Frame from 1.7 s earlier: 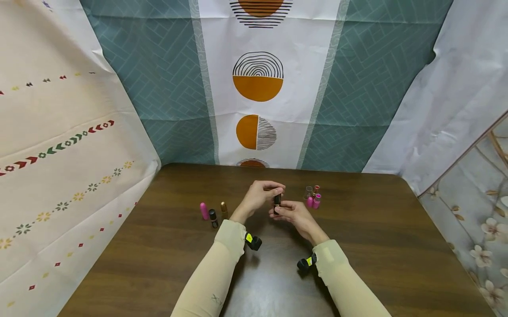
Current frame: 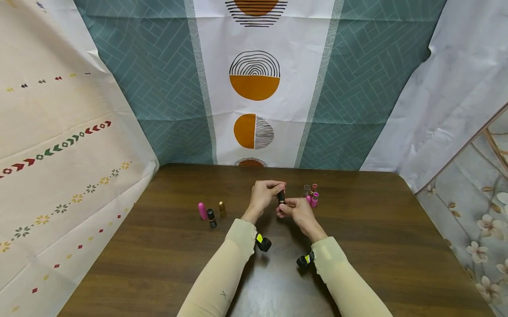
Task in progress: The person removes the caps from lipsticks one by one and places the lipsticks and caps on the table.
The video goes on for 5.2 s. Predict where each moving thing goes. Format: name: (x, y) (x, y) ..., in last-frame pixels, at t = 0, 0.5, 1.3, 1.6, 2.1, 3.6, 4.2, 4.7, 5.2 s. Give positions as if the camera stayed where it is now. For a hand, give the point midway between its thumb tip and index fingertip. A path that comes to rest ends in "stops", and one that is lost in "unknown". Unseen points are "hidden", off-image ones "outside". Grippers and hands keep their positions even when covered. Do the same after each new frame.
black lipstick with copper tube: (282, 206) (281, 208) (285, 191) stops
glossy black lipstick cap: (281, 195) (272, 186) (275, 189) stops
left hand: (282, 184) (273, 176) (276, 179) (277, 183) (278, 186) (277, 183) (270, 177) (270, 183) (268, 189)
right hand: (278, 205) (279, 211) (282, 195) (281, 193) (281, 191) (281, 192) (284, 184) (284, 186) (278, 192)

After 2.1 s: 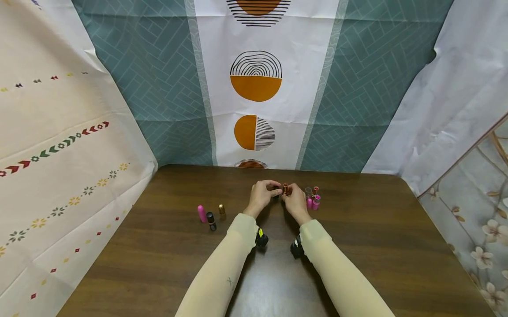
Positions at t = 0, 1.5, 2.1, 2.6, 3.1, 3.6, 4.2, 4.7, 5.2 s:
left hand: (279, 188) (278, 185) (271, 179) (271, 185) (269, 191) (262, 191) (244, 190) (233, 197) (228, 203)
right hand: (282, 193) (281, 194) (285, 186) (285, 189) (279, 195) (274, 201) (265, 203) (258, 204) (250, 206)

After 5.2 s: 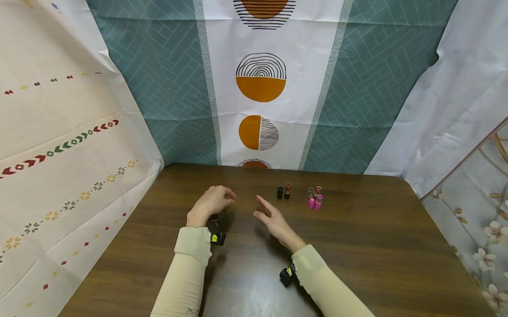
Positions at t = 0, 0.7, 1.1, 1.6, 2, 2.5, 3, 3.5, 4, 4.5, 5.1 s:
gold lipstick: hidden hidden hidden (231, 216) (235, 213) (238, 216) (241, 215) (246, 212) (248, 212) (252, 211) (258, 209)
gold lipstick cap: hidden hidden hidden (229, 209) (234, 205) (237, 206) (241, 206) (246, 204) (247, 203) (251, 201) (252, 194)
left hand: (232, 201) (228, 205) (228, 207) (230, 205) (235, 203) (240, 202) (245, 200) (250, 197) (251, 197) (253, 194) (254, 187)
right hand: (254, 204) (244, 207) (241, 208) (239, 208) (235, 211) (232, 214) (235, 215) (241, 212) (243, 213) (246, 216) (254, 213)

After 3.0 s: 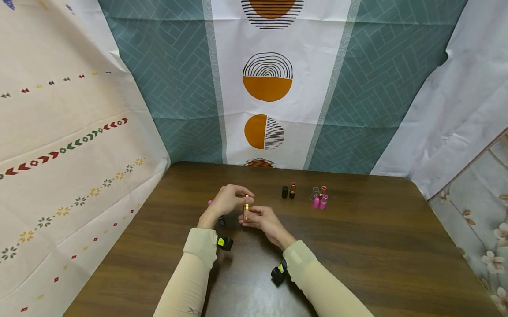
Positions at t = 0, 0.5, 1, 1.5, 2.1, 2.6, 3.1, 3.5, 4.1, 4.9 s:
gold lipstick: (247, 213) (251, 211) (254, 211) (257, 210) (263, 208) (275, 203) (286, 201) (292, 202) stops
gold lipstick cap: (247, 204) (251, 203) (253, 202) (256, 200) (257, 193) (265, 195) (274, 198) (280, 201) (283, 199) (285, 197)
left hand: (251, 199) (255, 196) (256, 196) (258, 193) (260, 185) (268, 187) (277, 191) (283, 194) stops
right hand: (241, 213) (246, 210) (248, 211) (252, 214) (259, 212) (270, 207) (281, 204) (288, 205) (290, 203) (290, 200)

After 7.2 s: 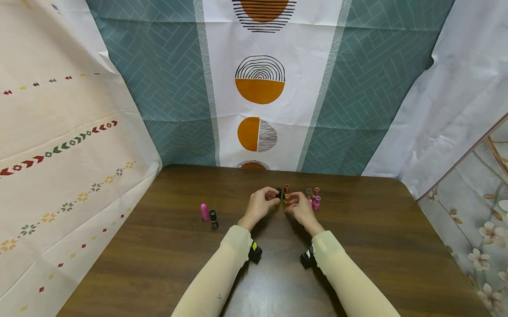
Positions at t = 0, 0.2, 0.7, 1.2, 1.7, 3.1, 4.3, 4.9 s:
left hand: (277, 197) (275, 196) (274, 193) (270, 196) (263, 198) (228, 214) (217, 218) (218, 215)
right hand: (286, 204) (286, 202) (290, 193) (291, 189) (283, 194) (253, 212) (236, 218) (232, 219)

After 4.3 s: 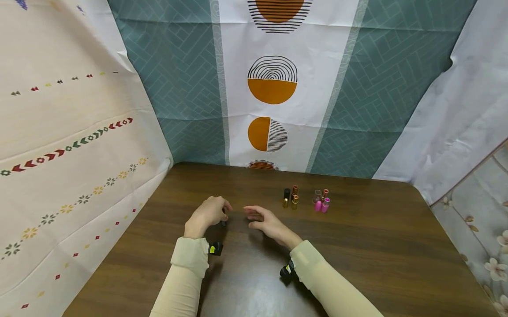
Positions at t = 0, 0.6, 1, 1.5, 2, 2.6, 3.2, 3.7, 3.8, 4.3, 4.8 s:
black lipstick with silver band and peach tip: (224, 222) (229, 221) (242, 221) (247, 221) (254, 215) (263, 213) (269, 213) (273, 212) (276, 210) (291, 207) (303, 210)
black lipstick cap: hidden (225, 212) (237, 212) (245, 212) (254, 206) (263, 204) (269, 204) (265, 189) (266, 191) (275, 199) (282, 205)
left hand: (226, 215) (228, 213) (237, 211) (248, 205) (257, 198) (266, 195) (272, 194) (268, 181) (269, 183) (277, 193) (284, 200)
right hand: (245, 216) (241, 217) (239, 218) (242, 220) (249, 214) (257, 212) (264, 215) (270, 214) (272, 212) (287, 207) (298, 209)

